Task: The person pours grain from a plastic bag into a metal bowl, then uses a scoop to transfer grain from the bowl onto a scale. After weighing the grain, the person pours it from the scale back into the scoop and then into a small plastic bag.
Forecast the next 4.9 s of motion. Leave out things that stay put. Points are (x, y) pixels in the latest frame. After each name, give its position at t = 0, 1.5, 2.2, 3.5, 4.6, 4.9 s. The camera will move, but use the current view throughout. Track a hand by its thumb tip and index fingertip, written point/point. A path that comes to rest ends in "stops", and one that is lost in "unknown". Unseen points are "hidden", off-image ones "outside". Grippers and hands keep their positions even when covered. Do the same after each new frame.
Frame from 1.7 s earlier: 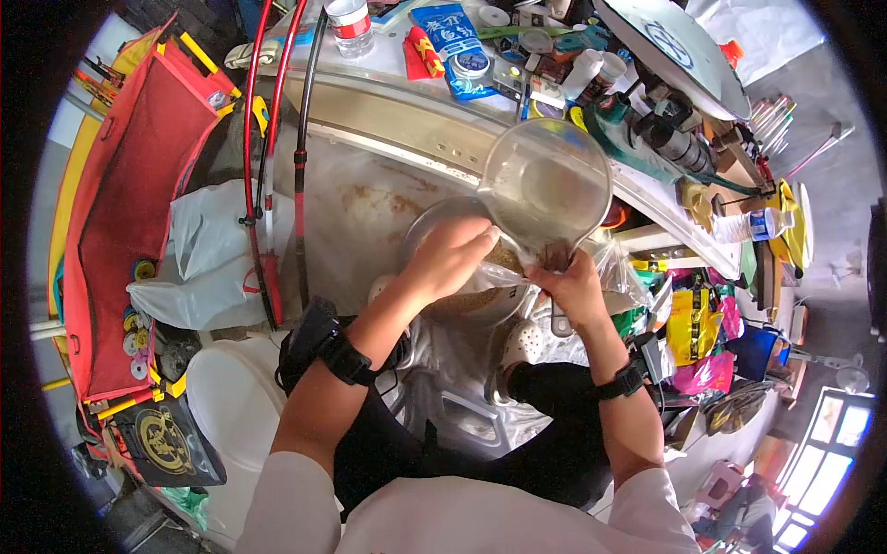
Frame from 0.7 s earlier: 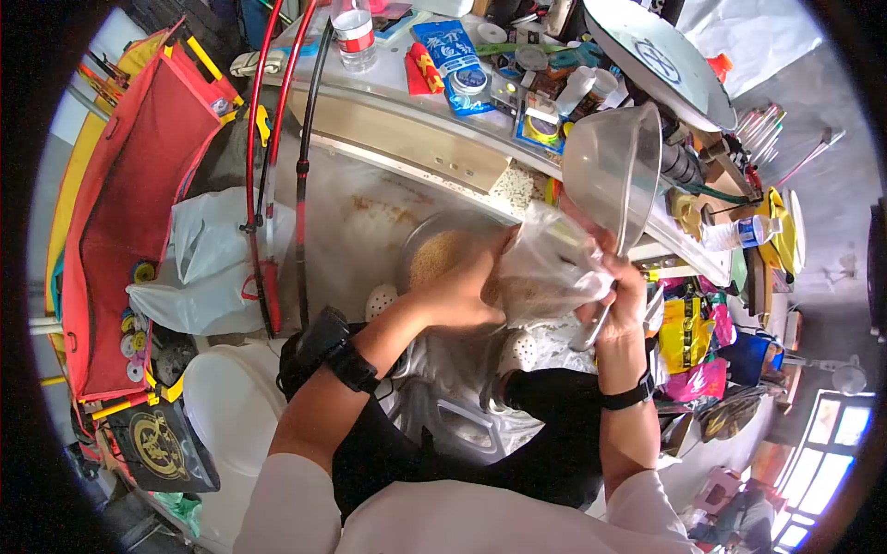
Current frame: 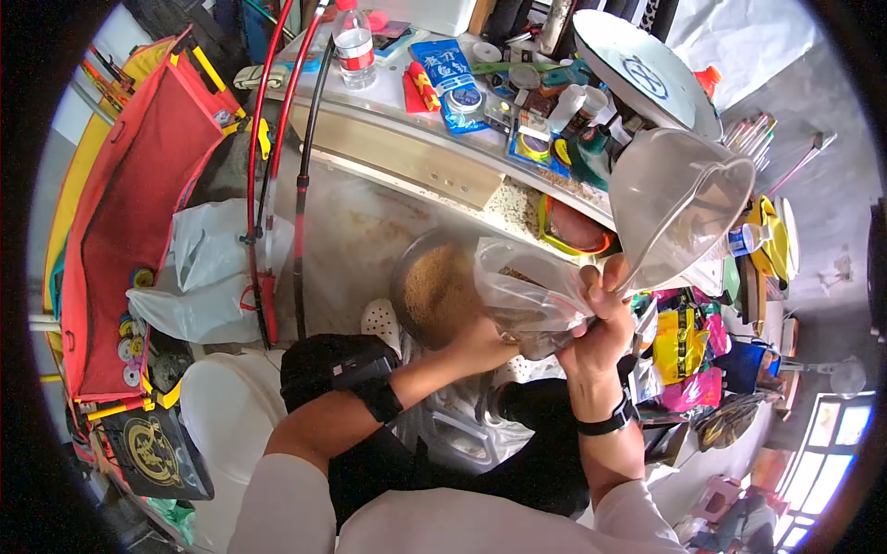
clear plastic measuring scoop: (674, 208) (588, 173) (482, 216) hidden hidden (484, 223)
clear zip bag of grain: (529, 294) (497, 278) (518, 303) stops
left hand: (539, 347)/(539, 303) (500, 343)/(494, 271) (511, 354)/(522, 303) (514, 356)/(526, 303) (510, 365)/(518, 296) (509, 366)/(523, 310)
right hand: (595, 289)/(610, 282) (601, 256)/(583, 253) (528, 297)/(525, 276) unknown

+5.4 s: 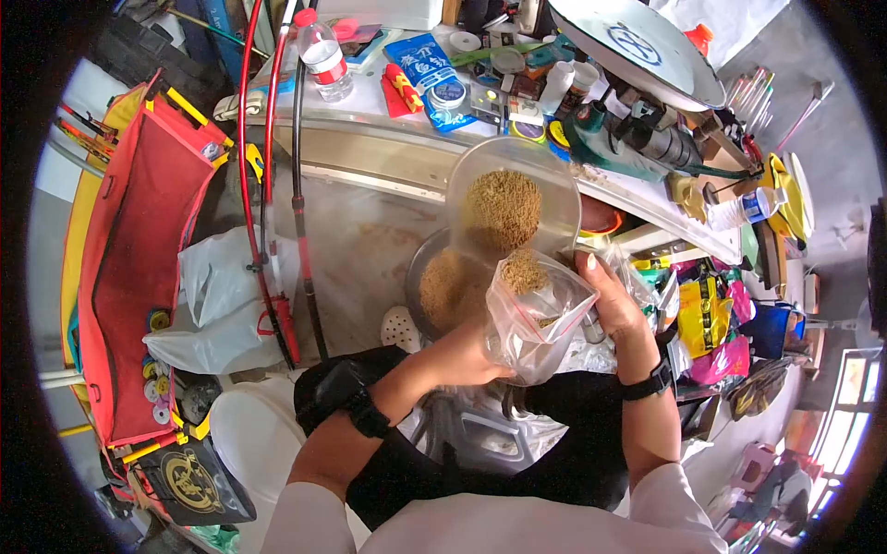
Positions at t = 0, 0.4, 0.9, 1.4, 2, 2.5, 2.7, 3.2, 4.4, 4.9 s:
clear plastic measuring scoop: (513, 204) (526, 198) (548, 174) (538, 188) (532, 194) (519, 214) (520, 217) (533, 191) (550, 178) (533, 169)
clear zip bag of grain: (535, 316) (544, 323) (557, 326) (545, 313) (523, 306) (506, 306) (505, 304) (515, 290) (523, 264) (523, 264)
left hand: (519, 370)/(534, 328) (522, 367)/(537, 337) (523, 343)/(535, 287) (515, 329)/(533, 277) (484, 299)/(494, 289) (469, 297)/(473, 290) (462, 295)/(466, 290) (466, 283)/(466, 280) (540, 341)/(543, 339) (572, 329)/(578, 313)
right hand: (590, 255)/(560, 246) (573, 296)/(559, 271) (587, 293)/(568, 255) (565, 287)/(557, 259) (549, 284)/(547, 263) (532, 282)/(542, 271) (537, 273)/(546, 279) (551, 258)/(557, 270) (566, 248)/(566, 257) (558, 250)/(560, 257)

